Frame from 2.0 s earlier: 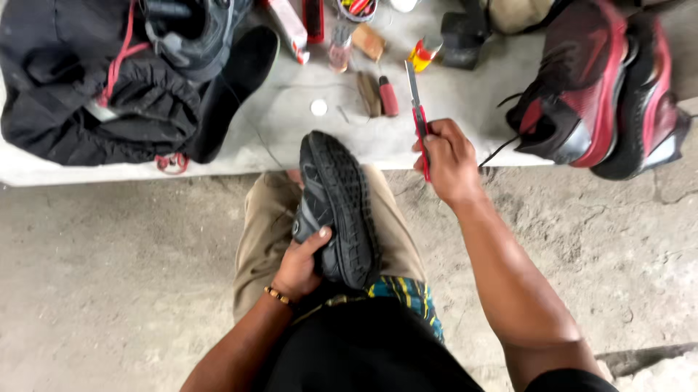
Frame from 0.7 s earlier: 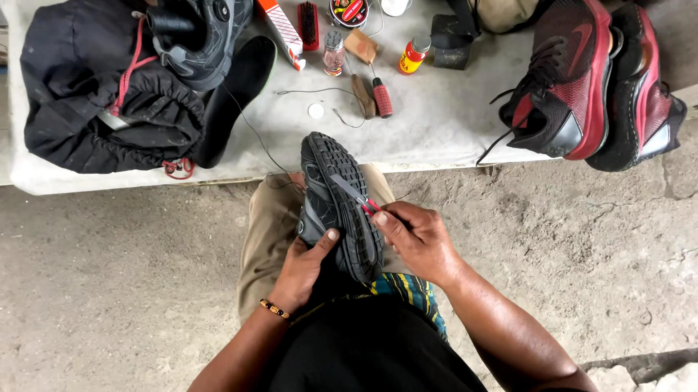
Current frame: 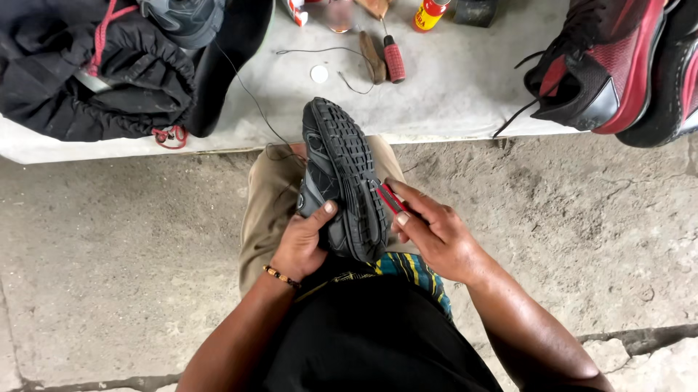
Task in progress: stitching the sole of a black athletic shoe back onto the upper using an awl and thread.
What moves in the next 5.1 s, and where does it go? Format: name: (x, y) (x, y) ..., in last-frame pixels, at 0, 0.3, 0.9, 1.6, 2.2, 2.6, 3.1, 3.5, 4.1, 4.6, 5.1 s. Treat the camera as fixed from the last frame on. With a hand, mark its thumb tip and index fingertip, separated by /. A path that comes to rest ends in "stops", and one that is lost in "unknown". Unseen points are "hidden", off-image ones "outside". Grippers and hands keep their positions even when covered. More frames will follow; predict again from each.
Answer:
red utility knife: (395, 205) (403, 209) (429, 187) (403, 179) (396, 186) (395, 186) (396, 192) (399, 197) (405, 212) (405, 181) (399, 187)
left hand: (341, 200)/(339, 195) (336, 199)/(334, 184) (335, 200)/(332, 184) (337, 199)/(335, 186) (338, 200)/(336, 187) (337, 197)/(336, 186) stops
right hand: (402, 217)/(389, 185) (404, 222)/(390, 196) (412, 191)/(404, 179) (368, 180)/(365, 172) (364, 188)/(361, 180) (364, 183)/(361, 178) (366, 191)/(363, 185) (372, 198)/(368, 192) (375, 210)/(372, 202) (371, 181)/(369, 173) (369, 187)/(366, 180)

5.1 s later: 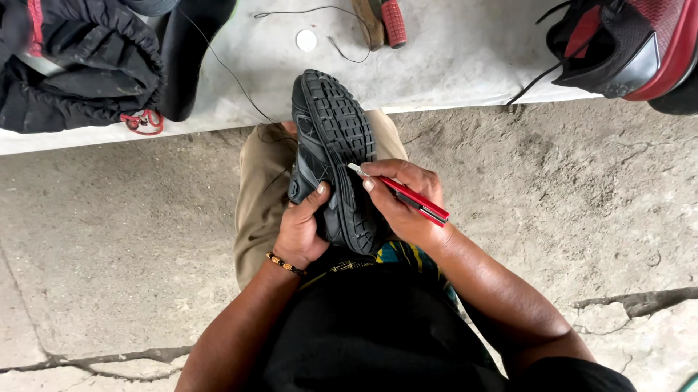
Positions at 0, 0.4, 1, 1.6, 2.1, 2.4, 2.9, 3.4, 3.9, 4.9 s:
black athletic shoe: (333, 161) (335, 162) (337, 169) (310, 205) (309, 218) (315, 211) (310, 215) (307, 212) (303, 217) (305, 219)
red utility knife: (402, 194) (410, 206) (449, 193) (410, 55) (397, 52) stops
red-handled awl: (394, 21) (394, 21) (394, 21) (394, 21) (394, 21) (387, 2) (389, 2) (409, 28) (381, 229) (375, 222)
left hand: (335, 183)/(330, 166) (338, 184)/(333, 168) (330, 188)/(328, 173) (310, 222)/(316, 206) (307, 229)/(317, 219) (327, 233)/(328, 208) (317, 238)/(320, 213) (312, 231)/(312, 208) (295, 237)/(297, 216) (297, 242)/(301, 220)
right hand: (369, 176)/(366, 167) (373, 188)/(370, 179) (404, 169)/(400, 163) (428, 29)/(407, 13) (430, 26)/outside (388, 7)/(395, 1) (385, 6)/outside (410, 11)/(404, 9) (379, 231)/(367, 207) (368, 228)/(362, 207)

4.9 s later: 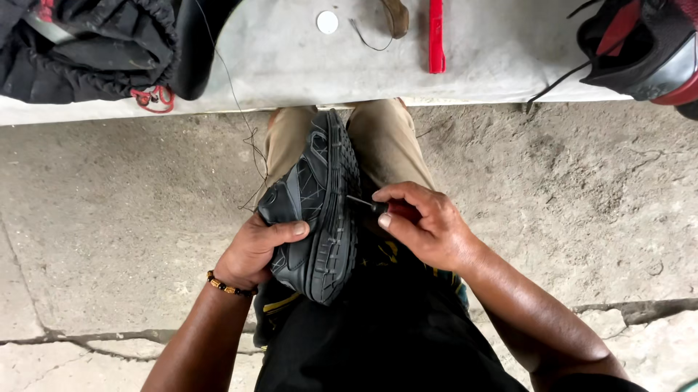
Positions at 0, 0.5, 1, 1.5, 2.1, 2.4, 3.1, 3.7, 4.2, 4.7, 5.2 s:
red-handled awl: (393, 210) (389, 210) (387, 211) (382, 205) (384, 198) (375, 198) (365, 195) (373, 186) (372, 228) (382, 205) (382, 205)
long black thread: (250, 131) (250, 131) (250, 131) (250, 131) (250, 131) (250, 131) (250, 131) (236, 124) (261, 117) (267, 134) (261, 166)
left hand: (308, 228)/(312, 205) (307, 229)/(311, 206) (308, 228)/(312, 206) (336, 227)/(334, 213) (335, 221)/(333, 204) (337, 225)/(337, 204) (334, 223)/(336, 204) (275, 211)/(263, 250) (392, 293)/(348, 273) (333, 221)/(334, 178) (208, 153)/(218, 157)
right hand: (383, 217)/(378, 195) (375, 215)/(369, 195) (375, 214)/(366, 201) (380, 208)/(377, 205) (389, 202)/(385, 202) (373, 204)/(383, 200) (359, 199)/(358, 194) (361, 191)/(353, 175) (374, 231)/(327, 211) (384, 197)/(378, 193) (399, 180)/(400, 175)

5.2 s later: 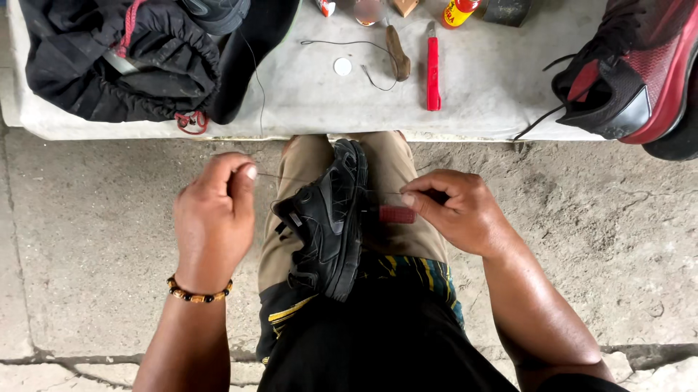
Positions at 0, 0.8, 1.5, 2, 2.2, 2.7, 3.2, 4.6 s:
black athletic shoe: (327, 219) (327, 219) (333, 222) (333, 223) (334, 221) (344, 221) (340, 218) (331, 219)
red-handled awl: (393, 215) (388, 213) (369, 211) (378, 211) (383, 212) (417, 196) (448, 169) (459, 190)
long black thread: (286, 179) (370, 207) (277, 149) (277, 147) (277, 145) (277, 147) (270, 130) (281, 172)
left hand: (243, 165)/(251, 169) (303, 246)/(317, 237) (309, 232)/(307, 236) (313, 235)/(312, 241) (315, 235)/(315, 242) (316, 238)/(318, 247) (315, 232)/(316, 243) (342, 249)/(347, 235)
right hand: (403, 195)/(404, 191) (374, 208)/(372, 204) (364, 217)/(364, 215) (362, 215)/(376, 211) (364, 215)/(383, 213) (383, 201)/(422, 200) (424, 170)/(429, 166) (436, 203)/(432, 203)

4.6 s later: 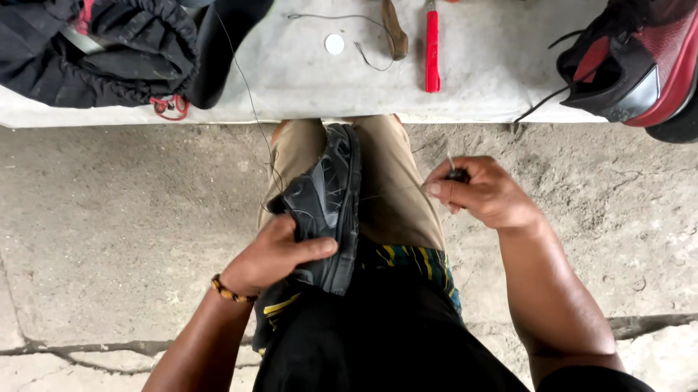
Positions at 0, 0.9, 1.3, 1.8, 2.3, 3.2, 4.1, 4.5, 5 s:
red-handled awl: (458, 175) (388, 217) (389, 215) (393, 209) (389, 201) (381, 200) (373, 188) (372, 187) (375, 195)
left hand: (336, 239)/(341, 224) (309, 247)/(313, 213) (309, 247)/(311, 213) (327, 243)/(333, 216) (331, 251)/(336, 221) (326, 251)/(331, 218) (278, 237)/(298, 209) (277, 240)/(297, 211) (303, 246)/(315, 218)
right hand: (434, 189)/(429, 189) (375, 226)/(371, 204) (376, 221)/(372, 204) (379, 217)/(375, 197) (380, 207)/(381, 198) (372, 208)/(362, 189) (353, 197)/(347, 177) (351, 195)/(341, 174) (368, 198)/(354, 186)

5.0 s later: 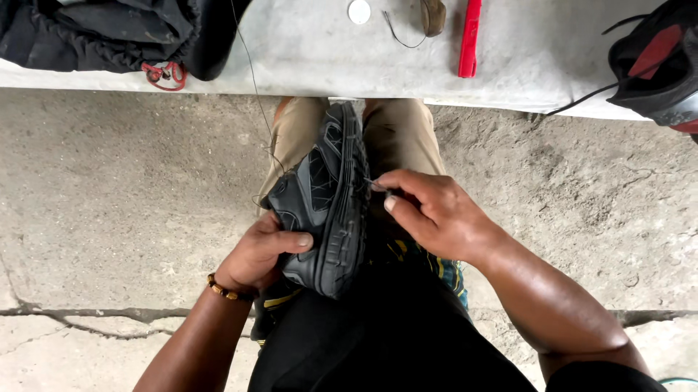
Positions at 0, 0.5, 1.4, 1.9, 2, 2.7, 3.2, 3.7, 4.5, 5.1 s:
black athletic shoe: (324, 198) (328, 197) (331, 194) (336, 195) (335, 193) (336, 198) stops
red-handled awl: (396, 194) (406, 206) (398, 200) (389, 197) (390, 195) (384, 195) stops
long black thread: (272, 142) (272, 142) (272, 142) (272, 142) (272, 142) (278, 138) (263, 148) (269, 154) (256, 186) (266, 163)
left hand: (311, 241)/(325, 210) (319, 241)/(328, 216) (338, 242)/(341, 206) (345, 233)/(343, 196) (331, 220)/(327, 208) (311, 216)/(334, 205) (262, 229)/(275, 238) (308, 214)/(324, 208) (310, 214)/(312, 222) (322, 212)/(329, 209)
right hand: (388, 197)/(373, 182) (395, 213)/(389, 198) (389, 203)/(390, 199) (379, 205)/(374, 192) (381, 206)/(378, 186) (377, 204)/(377, 195) (376, 203)/(377, 198) (376, 205)/(378, 200) (373, 205)/(385, 204) (374, 206)/(380, 197)

